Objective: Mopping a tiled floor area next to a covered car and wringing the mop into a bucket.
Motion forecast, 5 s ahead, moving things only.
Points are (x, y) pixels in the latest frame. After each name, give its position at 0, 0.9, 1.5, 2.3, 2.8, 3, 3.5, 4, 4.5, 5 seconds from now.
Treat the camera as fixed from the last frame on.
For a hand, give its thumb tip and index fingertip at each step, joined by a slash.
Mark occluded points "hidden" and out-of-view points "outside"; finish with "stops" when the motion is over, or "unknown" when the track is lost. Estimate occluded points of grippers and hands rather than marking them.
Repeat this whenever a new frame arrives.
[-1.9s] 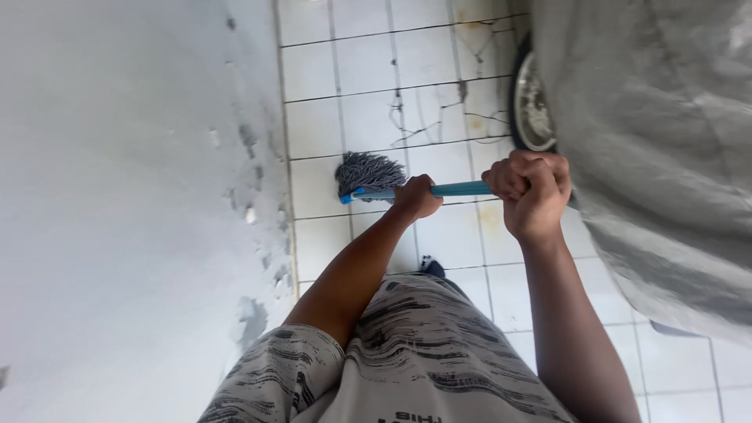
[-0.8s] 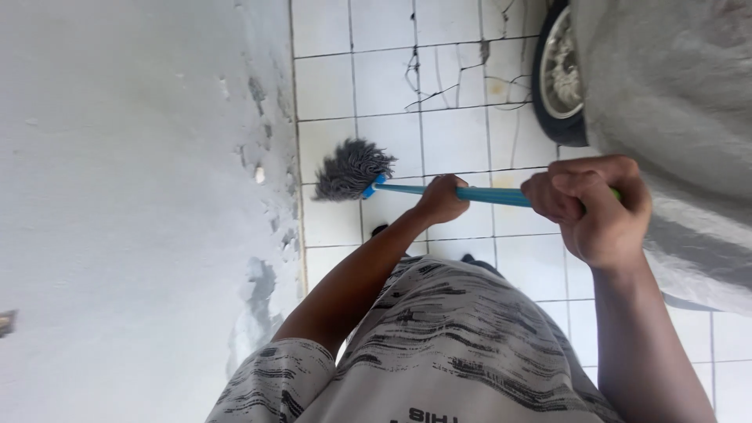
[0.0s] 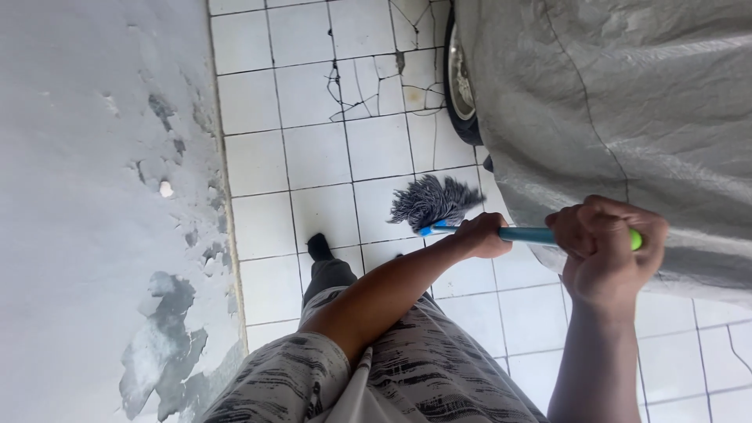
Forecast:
blue-handled mop with grey strings: (461, 230) (215, 247) (325, 226) (411, 123) (347, 25) (289, 3) outside outside outside outside
left hand: (504, 242)/(497, 248) (288, 223)/(283, 223) (399, 204)/(395, 221) (442, 143)/(433, 124) (379, 52)/(359, 23) (317, 14)/outside outside outside outside outside
right hand: (602, 212)/(584, 221) (240, 199)/(262, 218) (404, 185)/(395, 217) (486, 133)/(493, 147) outside outside outside outside outside outside

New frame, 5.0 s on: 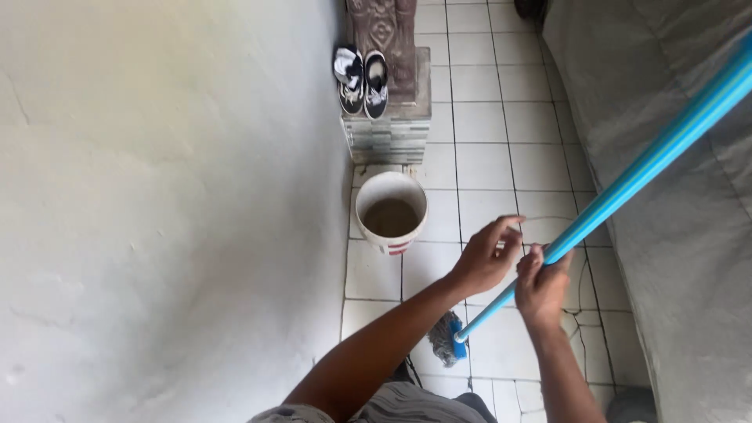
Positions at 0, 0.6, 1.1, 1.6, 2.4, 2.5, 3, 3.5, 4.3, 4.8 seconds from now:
blue-handled mop with grey strings: (512, 291) (527, 80) (470, 38) (407, 61) (393, 105) (397, 117) (400, 145) (398, 95) (389, 83) (397, 107)
left hand: (520, 240)/(523, 219) (539, 94)/(528, 83) outside outside (403, 74)/(400, 72) (402, 89)/(399, 85) (409, 128)/(408, 122) (408, 105)/(405, 90) (397, 85)/(395, 74) (394, 105)/(396, 94)
right hand: (533, 250)/(547, 244) outside (451, 77)/(446, 63) (400, 80)/(398, 65) (397, 121)/(399, 113) (403, 131)/(405, 128) (409, 153)/(411, 151) (399, 52)/(405, 58) (392, 45)/(397, 48) (396, 89)/(400, 89)

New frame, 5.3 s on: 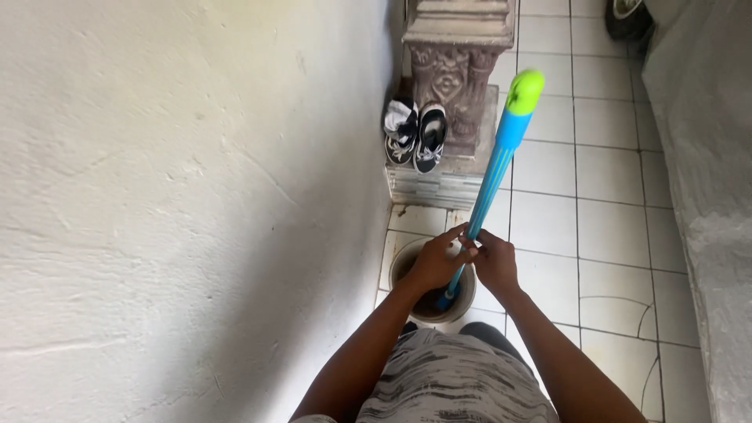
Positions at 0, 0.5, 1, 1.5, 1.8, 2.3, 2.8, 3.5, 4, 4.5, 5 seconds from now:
blue-handled mop with grey strings: (462, 264) (497, 225) (466, 235) (450, 255) (453, 260) (478, 211) (469, 217) (467, 242) (467, 246) (458, 224) (460, 210)
left hand: (477, 254)/(467, 223) (521, 228)/(517, 196) (489, 228)/(479, 194) (467, 251)/(457, 227) (467, 257)/(461, 227) (518, 192)/(506, 168) (505, 197)/(494, 183) (477, 243)/(474, 215) (476, 253)/(459, 225) (465, 231)/(460, 230) (469, 200)/(457, 199)
right hand: (469, 245)/(464, 234) (500, 197)/(511, 185) (474, 210)/(478, 203) (460, 245)/(459, 236) (460, 248)/(462, 242) (496, 194)/(500, 193) (478, 197)/(487, 195) (475, 236)/(475, 227) (494, 194)/(502, 197) (499, 183)/(503, 172) (468, 249)/(461, 262)

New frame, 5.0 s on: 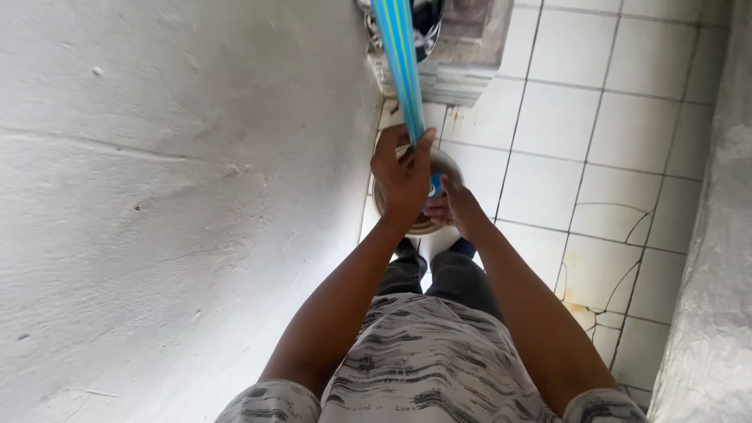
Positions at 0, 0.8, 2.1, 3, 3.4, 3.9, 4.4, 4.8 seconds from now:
blue-handled mop with grey strings: (419, 147) (474, 164) (437, 188) (427, 195) stops
left hand: (431, 134)/(417, 132) (468, 159)/(453, 156) (453, 196)/(446, 199) (418, 193)/(426, 202) (421, 186)/(428, 194) (421, 190)/(429, 197) (419, 191)/(432, 197) (416, 195)/(433, 202)
right hand: (444, 177)/(437, 188) (487, 146)/(480, 156) (449, 181)/(454, 187) (424, 191)/(426, 199) (444, 185)/(444, 193) (446, 174)/(417, 176) (429, 169)/(407, 177) (424, 169)/(413, 177)

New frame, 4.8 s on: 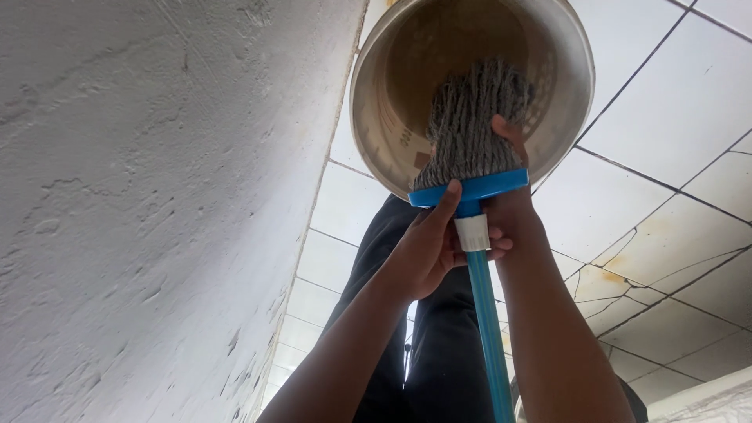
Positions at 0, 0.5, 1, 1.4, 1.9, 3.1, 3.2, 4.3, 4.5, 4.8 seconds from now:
blue-handled mop with grey strings: (470, 200) (481, 203) (498, 247) (494, 261) (487, 265) (469, 246) (477, 246) (504, 271) (482, 274) (460, 267)
left hand: (449, 188)/(486, 208) (439, 219)/(452, 226) (447, 166)/(453, 155) (442, 185)/(448, 126) (464, 100)/(502, 103) (481, 88)/(482, 101) (442, 66)/(474, 95) (439, 72)/(486, 62) (486, 88)/(488, 95) (508, 113)/(494, 98)
right hand: (500, 119)/(455, 114) (515, 134)/(467, 125) (541, 172)/(476, 155) (547, 180)/(475, 160) (546, 188)/(475, 169) (508, 170)/(454, 159) (515, 164)/(456, 154) (545, 198)/(461, 212) (529, 193)/(461, 186) (481, 201)/(453, 207)

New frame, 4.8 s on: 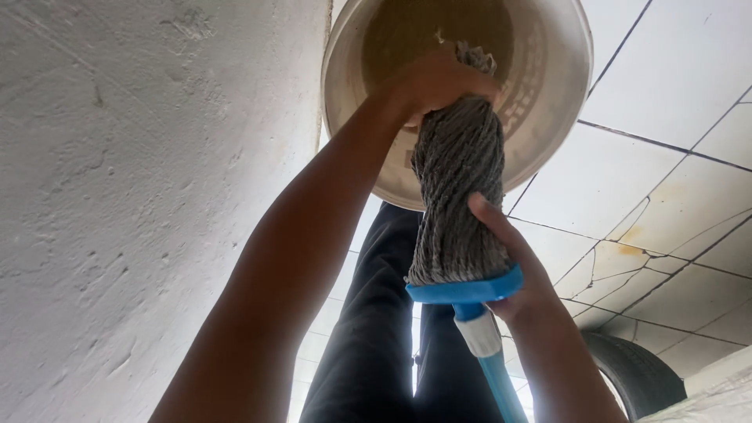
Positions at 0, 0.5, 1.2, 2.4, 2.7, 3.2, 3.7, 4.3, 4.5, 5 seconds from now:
blue-handled mop with grey strings: (465, 276) (448, 257) (453, 238) (457, 256) (499, 276) (520, 284) (499, 295) (483, 266) (476, 253) (460, 243)
left hand: (497, 97)/(478, 82) (489, 85)/(470, 61) (500, 59)/(487, 63) (481, 81)/(441, 70) (411, 76)/(429, 84) (417, 75)/(504, 63) (462, 75)/(486, 70) (532, 83)/(519, 72) (534, 82)/(509, 71) (503, 92)/(496, 77)
right hand: (479, 203)/(449, 210) (447, 190)/(435, 202) (443, 175)/(442, 200) (467, 181)/(433, 193) (520, 188)/(463, 194) (535, 181)/(452, 214) (534, 198)/(440, 220) (485, 193)/(462, 193) (485, 182)/(458, 180) (466, 177)/(453, 178)

